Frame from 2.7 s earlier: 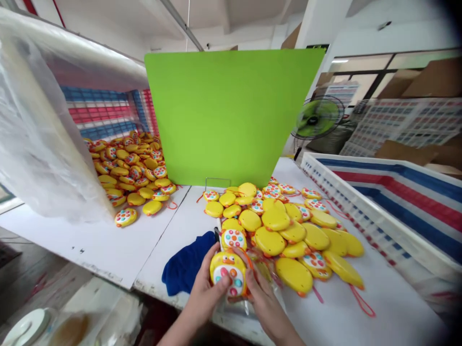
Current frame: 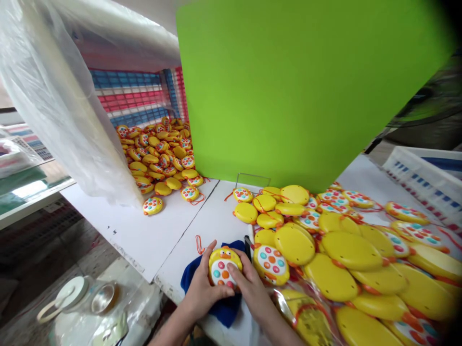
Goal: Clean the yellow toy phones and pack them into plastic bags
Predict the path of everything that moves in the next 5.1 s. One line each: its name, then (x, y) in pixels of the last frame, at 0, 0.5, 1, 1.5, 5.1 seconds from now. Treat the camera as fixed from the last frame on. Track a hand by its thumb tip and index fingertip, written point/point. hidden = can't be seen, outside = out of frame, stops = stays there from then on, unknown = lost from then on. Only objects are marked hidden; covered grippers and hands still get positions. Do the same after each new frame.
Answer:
yellow toy phone: (224, 268) (249, 211) (251, 230) stops
yellow toy phone: (190, 193) (190, 193) (204, 206) (235, 251) hidden
left hand: (234, 291)/(215, 244) (224, 205)/(224, 199) (205, 213)/(205, 202) (229, 269)/(229, 244) (183, 182)/(181, 177)
right hand: (230, 262)/(228, 251) (231, 262)/(223, 248) (234, 260)/(222, 248) (240, 257)/(233, 241) unknown

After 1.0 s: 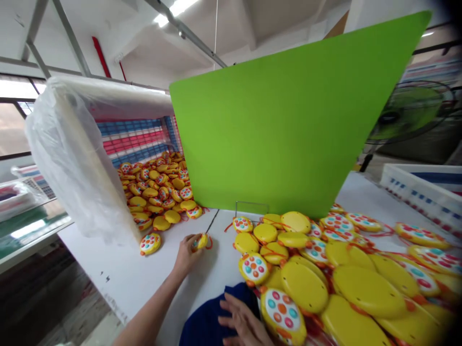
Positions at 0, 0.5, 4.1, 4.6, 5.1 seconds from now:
yellow toy phone: (203, 242) (234, 300) hidden hidden hidden
yellow toy phone: (172, 216) (172, 216) (169, 214) (229, 306) (227, 315)
left hand: (205, 250)/(205, 236) (232, 325)/(230, 289) (182, 215)/(180, 210) (223, 292)/(222, 279) (231, 336)/(215, 282)
right hand: (238, 310)/(226, 293) (243, 306)/(236, 284) unknown

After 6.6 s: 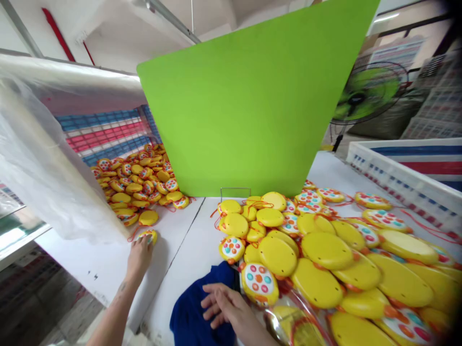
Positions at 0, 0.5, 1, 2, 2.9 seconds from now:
yellow toy phone: (147, 238) (163, 249) (218, 286) (209, 300) (206, 301)
left hand: (151, 241)/(151, 235) (170, 252)/(170, 241) (225, 305)/(216, 272) (225, 318)/(205, 269) (206, 282)/(209, 274)
right hand: (217, 288)/(205, 291) (217, 289)/(205, 289) (229, 278)/(222, 266) (225, 282)/(218, 271) (219, 286)/(217, 272)

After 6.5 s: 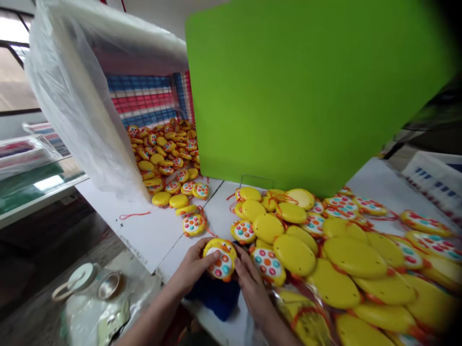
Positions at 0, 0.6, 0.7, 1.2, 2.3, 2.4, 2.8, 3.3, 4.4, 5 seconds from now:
yellow toy phone: (219, 259) (220, 264) (219, 265) (217, 265) (219, 267) (221, 269) (221, 269) (220, 270) (309, 212) (309, 212)
yellow toy phone: (186, 210) (186, 210) (186, 210) (186, 210) (186, 210) (186, 210) (186, 210) (186, 210) (184, 203) (220, 264)
left hand: (221, 252)/(219, 243) (226, 288)/(211, 244) (226, 285)/(211, 244) (214, 258)/(212, 247) (214, 261)/(211, 243) (212, 262)/(214, 245) (229, 287)/(214, 246) (213, 263)/(215, 247) (183, 208)/(185, 202) (215, 253)/(216, 243)
right hand: (236, 259)/(232, 244) (228, 263)/(227, 244) (229, 262)/(227, 243) (230, 262)/(223, 247) (228, 263)/(224, 248) (226, 266)/(223, 249) (231, 261)/(225, 251) (227, 265)/(223, 249) (225, 265)/(216, 255) (235, 256)/(230, 246)

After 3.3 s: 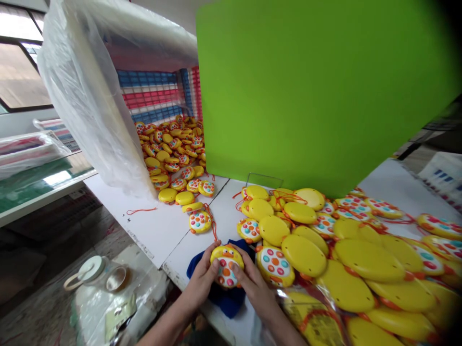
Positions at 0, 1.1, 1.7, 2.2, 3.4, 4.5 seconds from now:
yellow toy phone: (227, 266) (320, 211) stops
yellow toy phone: (193, 208) (191, 199) (227, 260) (226, 261) (224, 240) (321, 236)
yellow toy phone: (200, 222) (200, 222) (200, 222) (200, 222) (200, 222) (231, 256)
left hand: (221, 259)/(222, 244) (190, 204)/(191, 198) (223, 249)/(223, 239) (223, 248)/(224, 243) (235, 251)/(214, 219) (236, 276)/(230, 232)
right hand: (235, 262)/(231, 246) (233, 261)/(223, 251) (244, 253)/(237, 243) (238, 259)/(233, 246) (237, 259)/(238, 240) (238, 257)/(235, 241)

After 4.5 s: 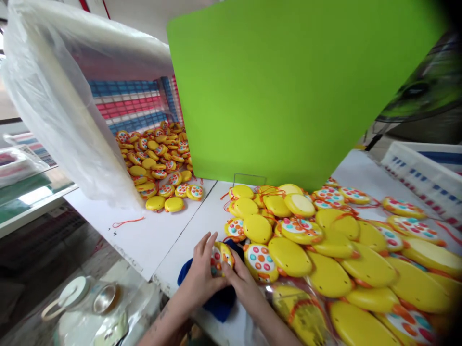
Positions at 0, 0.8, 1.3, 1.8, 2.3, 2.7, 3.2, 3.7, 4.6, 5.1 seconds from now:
yellow toy phone: (220, 259) (219, 264) (216, 264) (217, 264) (217, 221) (266, 198) stops
yellow toy phone: (195, 192) (195, 192) (195, 192) (195, 192) (195, 192) (197, 188) (206, 206) (221, 262) (217, 268) (214, 235)
left hand: (225, 279)/(217, 235) (228, 284)/(212, 238) (210, 262)/(209, 240) (223, 279)/(209, 239) (217, 221)/(214, 208) (217, 190)/(212, 179) (208, 218)/(208, 197) (220, 277)/(212, 235) (215, 270)/(211, 243) (211, 233)/(210, 220)
right hand: (225, 260)/(224, 244) (231, 256)/(225, 246) (222, 262)/(222, 244) (225, 259)/(223, 245) (225, 258)/(222, 244) (224, 261)/(216, 249) (225, 259)/(217, 247) (232, 253)/(227, 242) (224, 262)/(221, 245) (226, 260)/(225, 242)

